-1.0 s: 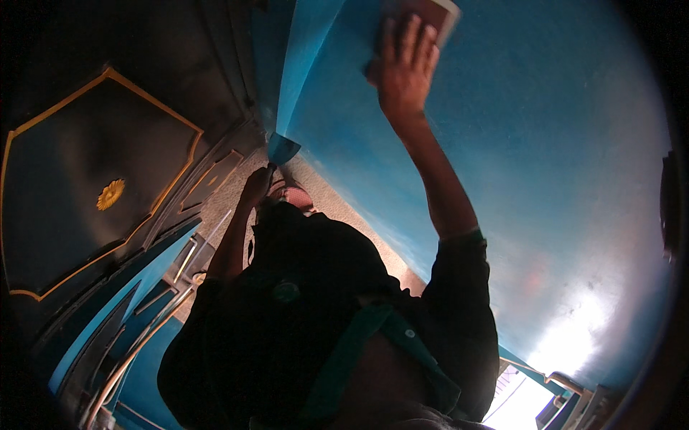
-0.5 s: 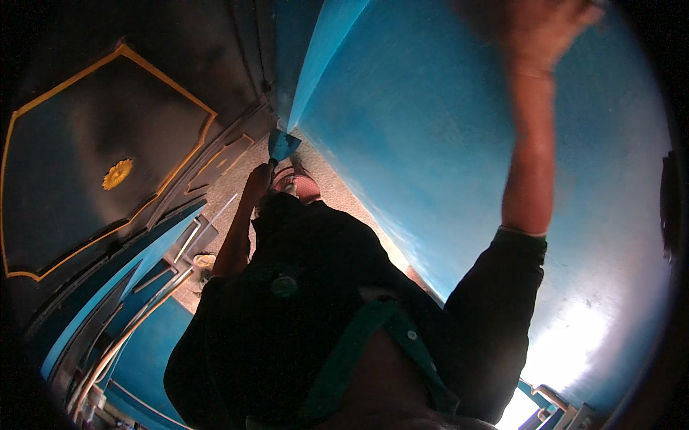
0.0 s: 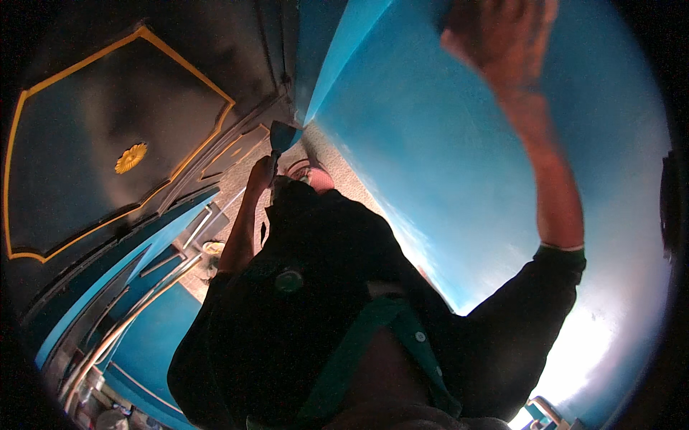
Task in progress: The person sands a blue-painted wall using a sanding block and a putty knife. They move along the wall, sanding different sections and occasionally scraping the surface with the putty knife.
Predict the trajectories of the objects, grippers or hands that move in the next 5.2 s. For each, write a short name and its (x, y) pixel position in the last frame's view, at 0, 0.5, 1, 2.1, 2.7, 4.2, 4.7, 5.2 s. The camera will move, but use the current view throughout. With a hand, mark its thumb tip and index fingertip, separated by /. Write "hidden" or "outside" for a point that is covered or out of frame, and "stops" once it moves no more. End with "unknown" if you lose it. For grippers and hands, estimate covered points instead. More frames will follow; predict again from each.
reddish-brown sandpaper pad: (474, 15) (427, 63) (415, 106) (569, 65) (515, 69) outside (376, 16) outside
putty knife: (282, 141) (300, 139) (274, 146) (293, 148) (297, 144) (250, 177) (255, 179) (254, 200)
left hand: (277, 155)/(279, 167) (288, 153)/(289, 165) (265, 160)/(267, 173) (283, 163)/(282, 173) (286, 159)/(286, 169) (249, 194)/(250, 199) (248, 193)/(251, 205) (249, 214)/(253, 224)
right hand: (467, 32)/outside (426, 113)/(421, 71) (427, 141)/(416, 117) (499, 63)/(556, 23) (548, 54)/(552, 12) outside (336, 39)/(369, 17) (349, 4)/outside

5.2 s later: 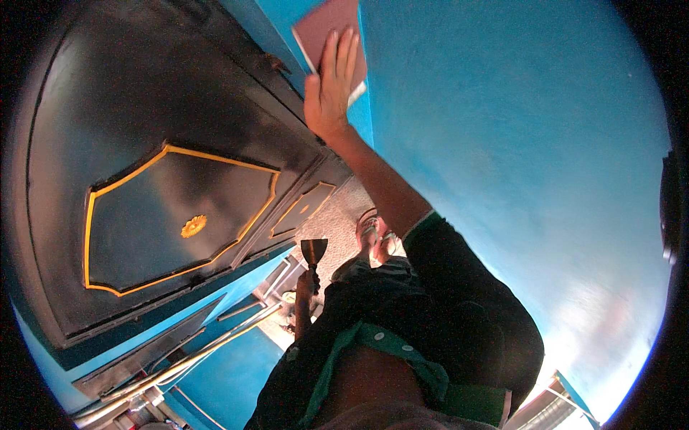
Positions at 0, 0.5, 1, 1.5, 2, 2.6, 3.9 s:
reddish-brown sandpaper pad: (328, 43) (345, 108) (360, 123) (363, 122) (346, 104) (340, 104) (338, 78)
putty knife: (313, 255) (314, 270) (314, 268) (314, 273) (313, 273) (314, 270) (311, 237)
left hand: (310, 267)/(315, 276) (311, 279)/(316, 289) (313, 281)/(319, 291) (311, 284)/(317, 295) (310, 284)/(315, 294) (310, 283)/(314, 296) (305, 245)/(309, 257)
right hand: (311, 77)/(340, 40) (344, 120)/(361, 106) (357, 128)/(372, 111) (361, 128)/(373, 113) (341, 117)/(357, 100) (329, 118)/(348, 101) (333, 96)/(355, 70)

